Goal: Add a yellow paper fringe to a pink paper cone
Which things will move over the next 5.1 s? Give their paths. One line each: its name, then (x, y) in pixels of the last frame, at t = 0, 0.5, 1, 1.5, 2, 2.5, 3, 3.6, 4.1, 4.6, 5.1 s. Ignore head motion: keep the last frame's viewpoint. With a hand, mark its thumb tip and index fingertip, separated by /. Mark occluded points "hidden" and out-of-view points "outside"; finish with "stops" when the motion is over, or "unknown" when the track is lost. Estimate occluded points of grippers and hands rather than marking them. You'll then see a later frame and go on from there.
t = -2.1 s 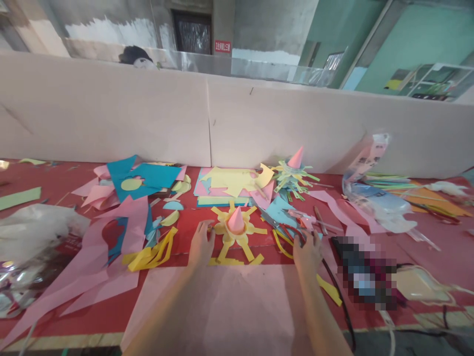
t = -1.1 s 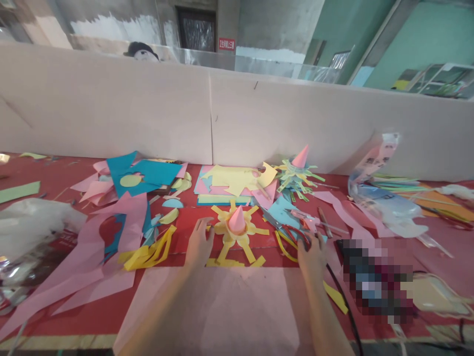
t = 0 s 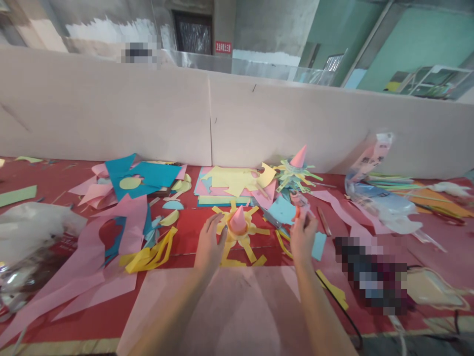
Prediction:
pink paper cone with yellow fringe: (238, 224) (240, 225) (236, 201) (237, 210) (240, 211) (237, 215) (236, 213) (232, 213) stops
pink hot glue gun: (301, 208) (299, 212) (302, 212) (297, 213) (290, 214) (290, 217) (290, 215) (285, 218) (272, 222) stops
left hand: (224, 228)/(226, 217) (244, 208)/(244, 208) (238, 185)/(242, 184) (237, 194)/(239, 193) (241, 193)/(243, 192) (240, 194)/(240, 192) (236, 222)/(230, 210) (226, 235)/(220, 212) (226, 220)/(227, 221) (226, 223)/(228, 223) (229, 226)/(230, 226)
right hand: (305, 215)/(302, 214) (298, 221)/(301, 217) (301, 222)/(302, 218) (297, 220)/(298, 217) (288, 222)/(291, 216) (288, 223)/(291, 217) (290, 222)/(291, 217) (282, 227)/(289, 220) (262, 233)/(279, 226) (265, 232)/(279, 227) (263, 234)/(276, 231)

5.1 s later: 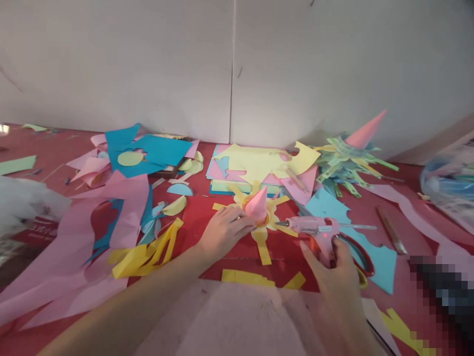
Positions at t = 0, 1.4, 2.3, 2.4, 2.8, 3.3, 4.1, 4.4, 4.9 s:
pink hot glue gun: (317, 230) (298, 232) (296, 230) (297, 230) (302, 230) (302, 229) (318, 229) (322, 229) (322, 228)
right hand: (303, 244)/(321, 239) (294, 246)/(309, 240) (294, 246)/(307, 238) (294, 246)/(307, 238) (300, 246)/(312, 239) (299, 245)/(313, 239) (309, 247)/(328, 242) (312, 247)/(332, 241) (313, 246)/(332, 240)

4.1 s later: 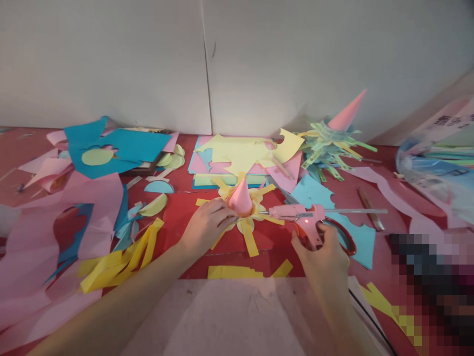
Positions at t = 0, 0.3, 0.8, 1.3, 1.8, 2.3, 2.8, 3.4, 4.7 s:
pink paper cone with yellow fringe: (241, 200) (241, 199) (241, 199) (242, 199) (241, 198) (241, 198) (241, 198) (244, 203) (254, 186)
pink hot glue gun: (303, 216) (306, 215) (307, 214) (306, 214) (306, 215) (307, 215) (308, 215) (312, 214) (339, 215)
left hand: (235, 216)/(236, 217) (239, 219)/(238, 216) (241, 216)/(240, 216) (241, 216)/(239, 217) (242, 216)/(240, 218) (241, 216)/(240, 218) (240, 216)/(239, 219) (240, 200)/(236, 193) (253, 163)/(256, 163)
right hand: (294, 234)/(312, 227) (298, 234)/(316, 226) (298, 233)/(316, 225) (297, 233)/(316, 226) (298, 233)/(315, 226) (298, 233)/(316, 226) (298, 232)/(316, 226) (300, 230)/(320, 224) (318, 226)/(340, 225)

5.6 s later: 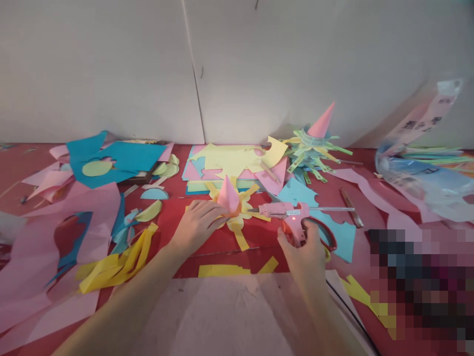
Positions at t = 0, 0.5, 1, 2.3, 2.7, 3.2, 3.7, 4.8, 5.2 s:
pink hot glue gun: (290, 214) (279, 217) (270, 218) (270, 218) (272, 218) (273, 217) (290, 214) (293, 214) (294, 214)
left hand: (225, 218)/(226, 214) (226, 218)/(227, 220) (225, 215)/(225, 217) (226, 216)/(227, 217) (226, 216)/(227, 217) (227, 216)/(227, 217) (233, 217)/(234, 218) (230, 214)/(231, 212) (228, 193)/(223, 179)
right hand: (281, 229)/(297, 222) (274, 233)/(289, 223) (268, 235)/(280, 226) (269, 234)/(278, 226) (270, 234)/(281, 226) (270, 233)/(284, 226) (283, 230)/(298, 224) stops

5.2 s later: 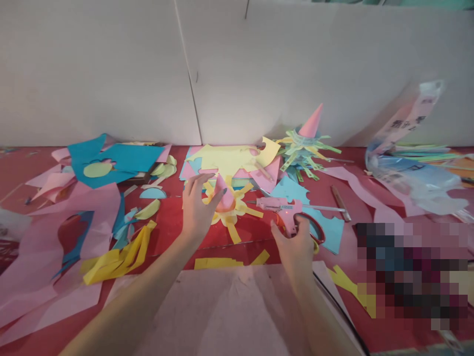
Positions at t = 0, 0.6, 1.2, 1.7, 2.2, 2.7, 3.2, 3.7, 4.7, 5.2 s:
pink hot glue gun: (284, 210) (285, 208) (288, 207) (286, 207) (284, 208) (283, 209) (245, 229) (228, 235) (236, 228) (266, 213)
left hand: (221, 190)/(215, 178) (221, 180)/(223, 178) (227, 183)/(228, 172) (228, 185)/(229, 178) (226, 185)/(225, 172) (221, 212)/(222, 211) (218, 212)/(220, 210) (222, 217)/(223, 214) (219, 213)/(220, 215) (219, 213)/(222, 211)
right hand: (274, 222)/(290, 217) (276, 221)/(292, 215) (278, 220)/(294, 215) (275, 220)/(292, 215) (274, 221)/(290, 215) (273, 221)/(289, 215) (247, 243)/(254, 230) (236, 248)/(240, 241) (240, 241)/(245, 226) (262, 227)/(276, 217)

